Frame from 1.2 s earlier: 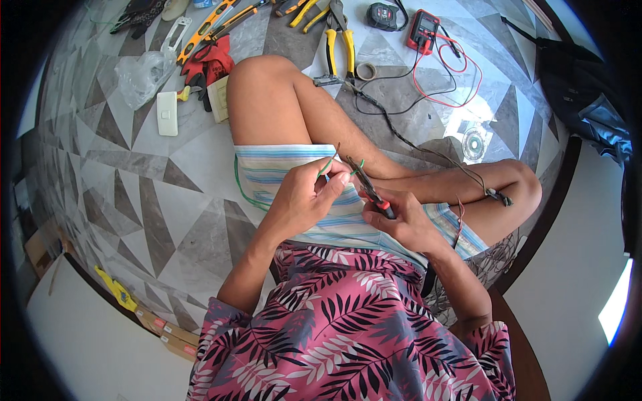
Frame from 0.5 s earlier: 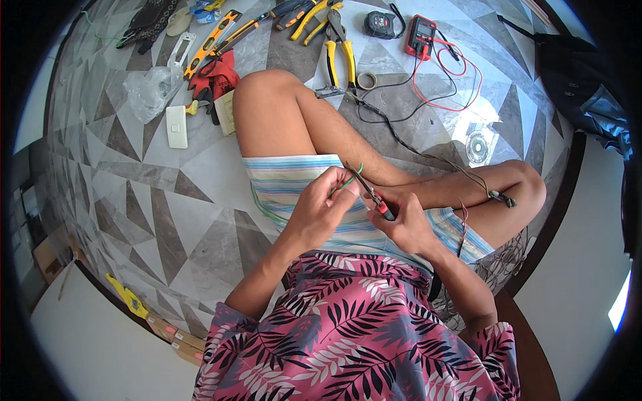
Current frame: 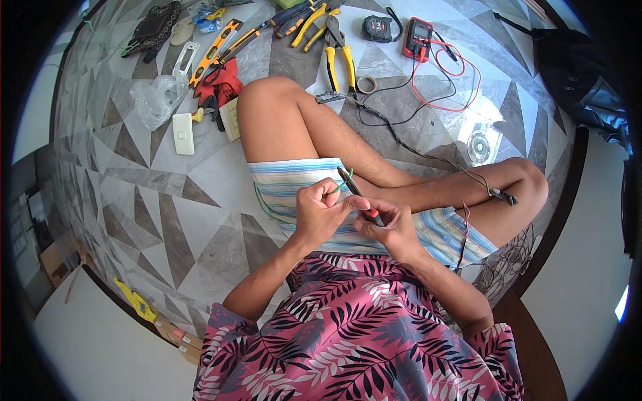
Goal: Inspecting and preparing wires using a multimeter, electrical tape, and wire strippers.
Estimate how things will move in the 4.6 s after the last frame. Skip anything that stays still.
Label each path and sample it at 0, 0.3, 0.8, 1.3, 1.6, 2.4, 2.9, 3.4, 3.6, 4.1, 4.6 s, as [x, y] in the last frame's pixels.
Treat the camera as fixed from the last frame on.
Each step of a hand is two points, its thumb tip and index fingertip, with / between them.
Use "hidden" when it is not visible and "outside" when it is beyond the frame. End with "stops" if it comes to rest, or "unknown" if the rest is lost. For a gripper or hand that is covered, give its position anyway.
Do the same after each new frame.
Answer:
red and black long-nose pliers: [364, 204] [357, 196] [349, 192] [378, 198] [374, 199] [358, 175] [367, 173] [366, 173] [376, 173] [392, 167] [376, 169]
green wire: [335, 189] [338, 179] [332, 173] [341, 194] [343, 190] [337, 151] [342, 148] [341, 153] [347, 152] [343, 135] [348, 141]
cream plastic electrical box: [231, 119] [231, 119] [231, 119] [231, 123] [214, 110] [189, 104] stops
left hand: [368, 198]/[323, 205] [363, 193]/[323, 200] [359, 183]/[325, 194] [239, 132]/[226, 96] [225, 137]/[191, 105] [338, 157]/[339, 160] [355, 153]/[345, 161] [374, 172]/[336, 172] [368, 157]/[329, 163] [333, 130]/[339, 152] [350, 142]/[345, 162]
right hand: [357, 227]/[352, 207] [347, 217]/[348, 199] [337, 208]/[339, 189] [357, 211]/[359, 196] [355, 217]/[355, 189] [348, 202]/[341, 180] [357, 193]/[354, 176] [359, 195]/[356, 177] [358, 180]/[355, 167] [390, 182]/[391, 179] [375, 188]/[369, 177]

